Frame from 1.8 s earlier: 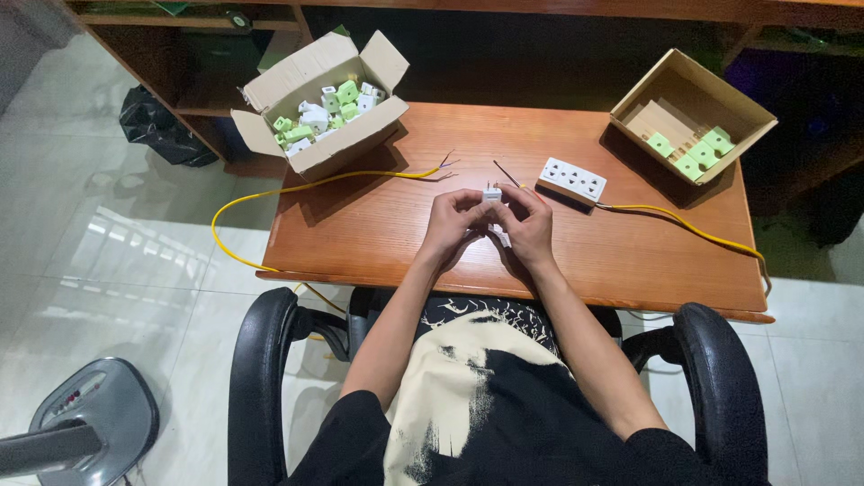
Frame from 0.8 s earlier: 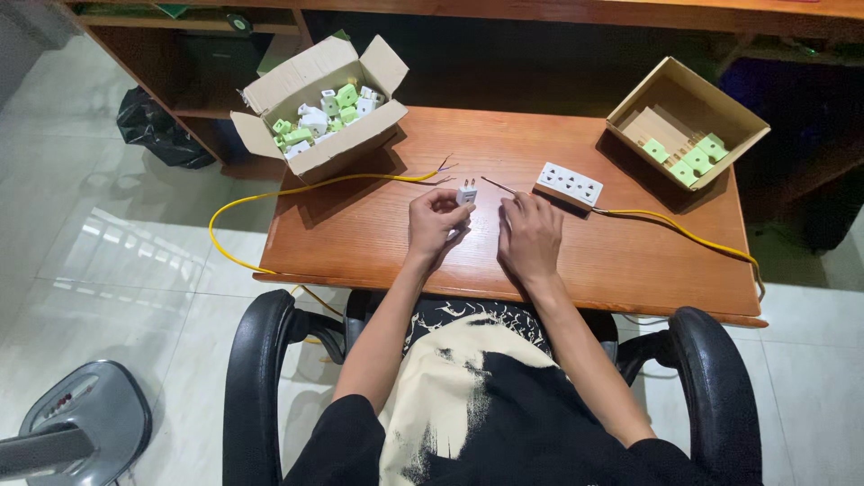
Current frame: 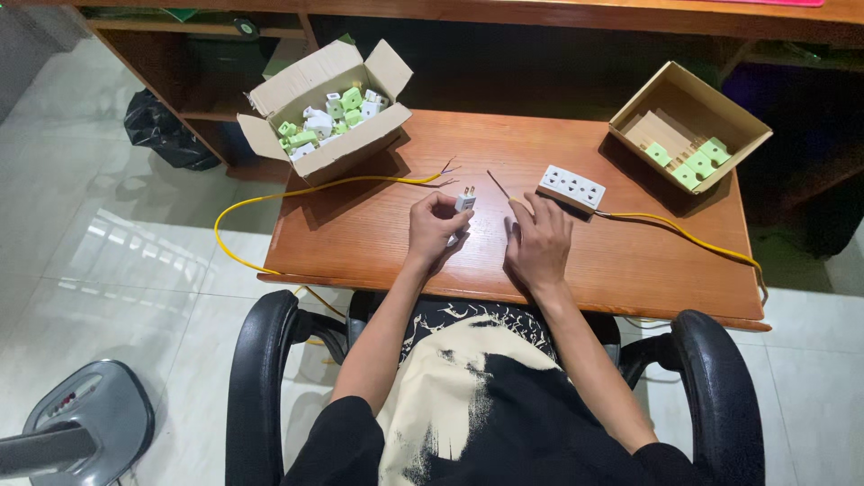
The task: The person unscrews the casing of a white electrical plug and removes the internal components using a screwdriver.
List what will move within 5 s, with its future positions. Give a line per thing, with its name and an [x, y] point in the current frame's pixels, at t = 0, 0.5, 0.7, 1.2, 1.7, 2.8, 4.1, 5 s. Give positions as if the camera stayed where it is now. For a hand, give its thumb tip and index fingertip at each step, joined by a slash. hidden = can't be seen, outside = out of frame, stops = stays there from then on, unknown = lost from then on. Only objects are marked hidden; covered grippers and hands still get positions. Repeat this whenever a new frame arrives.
orange and yellow screwdriver: [508, 197] [496, 216] [503, 217] [500, 214] [496, 212] [507, 210] stops
left hand: [476, 213]/[461, 203] [467, 205]/[454, 196] [463, 202]/[451, 194] [468, 202]/[456, 192] stops
right hand: [511, 221]/[511, 202] [503, 230]/[497, 215] [497, 234]/[506, 220] [496, 232]/[505, 217] [511, 223]/[498, 216] [501, 209]/[521, 212] [507, 211]/[525, 205] [501, 215]/[519, 212]

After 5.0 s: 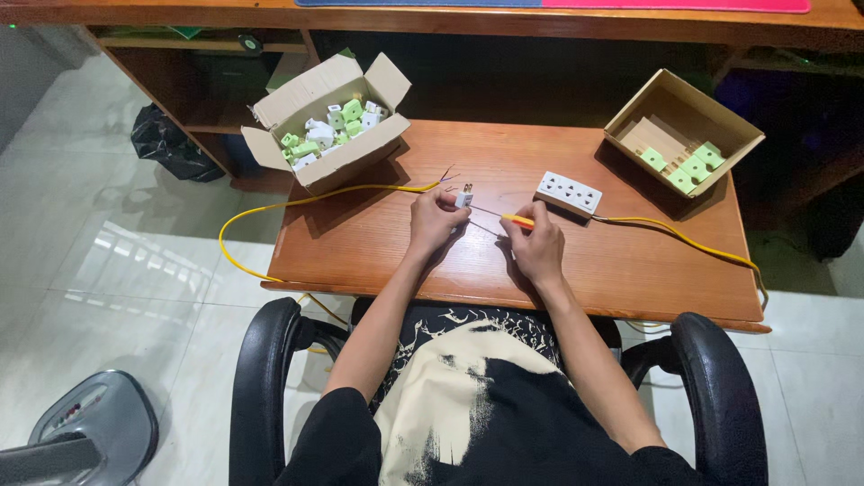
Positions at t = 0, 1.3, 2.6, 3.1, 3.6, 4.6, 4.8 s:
white electrical plug: [464, 198] [465, 199] [463, 199] [464, 199] [460, 195] [504, 197] [509, 195]
orange and yellow screwdriver: [506, 217] [510, 215] [503, 217] [504, 219] [491, 186] stops
left hand: [468, 213]/[457, 202] [469, 213]/[458, 202] [469, 213]/[459, 201] [467, 213]/[457, 201] [466, 208]/[456, 194] [477, 217]/[475, 196] [477, 216]/[475, 197]
right hand: [500, 219]/[518, 216] [508, 213]/[521, 214] [496, 221]/[513, 218] [500, 219]/[516, 227] [491, 199]/[497, 197] [501, 200]/[499, 197] [506, 198]/[504, 192]

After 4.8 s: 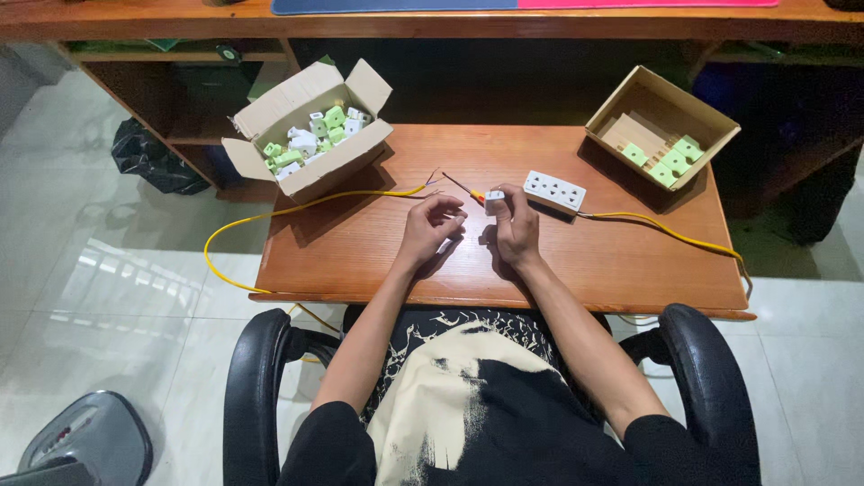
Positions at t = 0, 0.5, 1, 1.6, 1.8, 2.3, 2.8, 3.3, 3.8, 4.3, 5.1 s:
white electrical plug: [494, 198] [640, 101] [644, 135] stops
left hand: [465, 219]/[463, 200] [467, 219]/[465, 207] [467, 220]/[465, 208] [467, 220]/[465, 209] [465, 217]/[464, 208] [346, 133]/[342, 119] [353, 132]/[357, 123] [356, 131]/[340, 125] [336, 144]/[322, 114] [333, 126]/[331, 126] [345, 92]/[344, 90]
right hand: [493, 200]/[490, 195] [649, 102]/[644, 94] [651, 131]/[647, 123] [647, 117]/[643, 114] [597, 116]/[597, 119] [468, 246]/[454, 213] [468, 247]/[460, 220] stops

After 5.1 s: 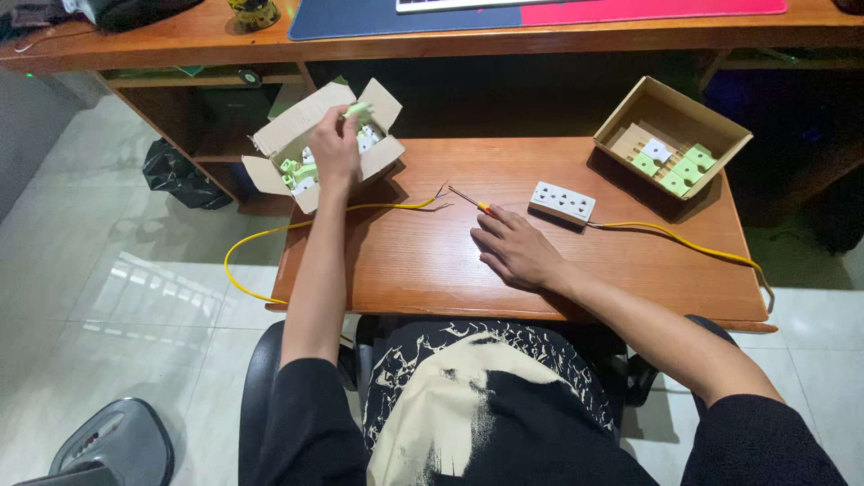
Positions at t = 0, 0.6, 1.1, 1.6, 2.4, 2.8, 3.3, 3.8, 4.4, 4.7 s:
orange and yellow screwdriver: [479, 205] [479, 205] [479, 205] [479, 205] [496, 209] [503, 215] [506, 211] [501, 219] stops
green electrical plug: [358, 111] [459, 196] [466, 206] [477, 216] [469, 209] [470, 206] [476, 211] [487, 224] stops
left hand: [355, 110]/[355, 108] [458, 210]/[445, 187] [466, 219]/[453, 201] [469, 221]/[472, 200] [470, 222]/[478, 210] [472, 218]/[470, 205] [477, 222]/[474, 215] [483, 232]/[479, 223] stops
right hand: [476, 257]/[469, 232] [475, 255]/[466, 229] [477, 256]/[470, 231] [477, 255]/[479, 237] [500, 238]/[495, 223] [516, 230]/[514, 219] [517, 207]/[518, 204] [503, 214]/[506, 207] [502, 227]/[503, 208] [501, 230]/[497, 203]

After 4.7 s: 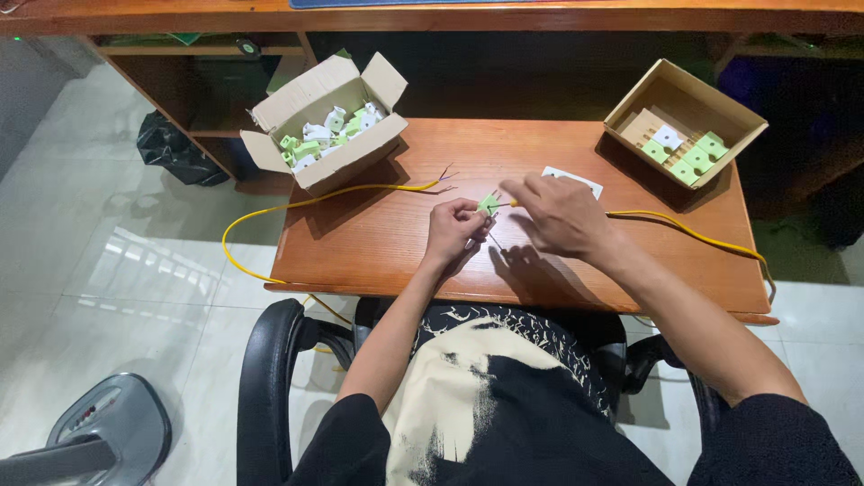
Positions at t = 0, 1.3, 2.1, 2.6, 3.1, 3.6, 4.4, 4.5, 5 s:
orange and yellow screwdriver: [514, 204] [514, 203] [517, 203] [512, 202] [512, 203] [499, 200] [501, 192] [507, 185] [517, 202]
left hand: [488, 215]/[486, 210] [484, 214]/[483, 207] [492, 216]/[489, 211] [492, 216]/[488, 211] [490, 216]/[489, 216] [480, 210]/[480, 219] [484, 211]/[464, 208] [487, 213]/[466, 208] [493, 216]/[471, 208]
right hand: [507, 215]/[504, 187] [518, 204]/[506, 174] [514, 212]/[505, 180] [534, 211]/[496, 182] [514, 207]/[501, 184] [507, 201]/[489, 184] [507, 197]/[504, 187] [515, 188]/[509, 179] [515, 232]/[520, 221]

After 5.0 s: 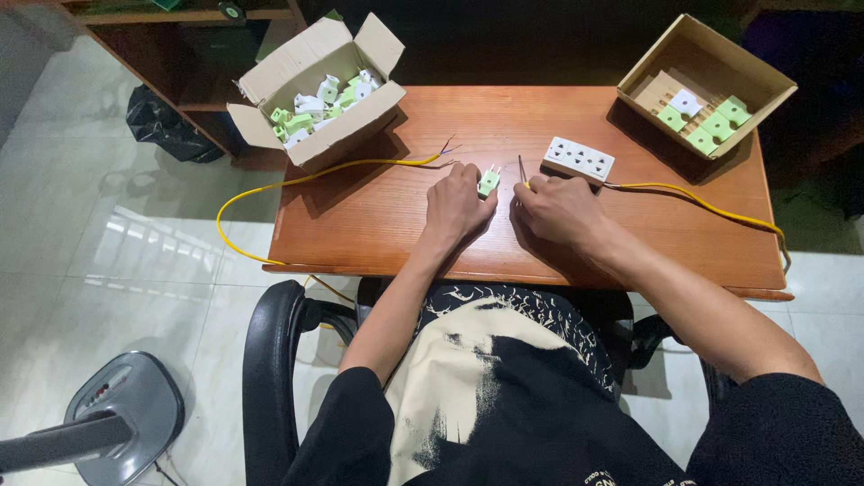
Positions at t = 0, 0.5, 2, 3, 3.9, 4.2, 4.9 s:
green electrical plug: [487, 182] [471, 167] [491, 205] stops
green plug cover: hidden hidden hidden [496, 192] [488, 157] [487, 160] [498, 171]
left hand: [497, 192]/[474, 184] [478, 179]/[466, 166] [488, 220]/[484, 202] [492, 220]/[482, 191] [472, 165]/[475, 159] [468, 171]/[473, 169] [489, 181]/[490, 186]
right hand: [520, 209]/[526, 197] [516, 212]/[522, 198] [502, 210]/[501, 199] [506, 205]/[505, 184] [520, 186]/[516, 154] [511, 190]/[508, 164] [520, 188]/[521, 160]

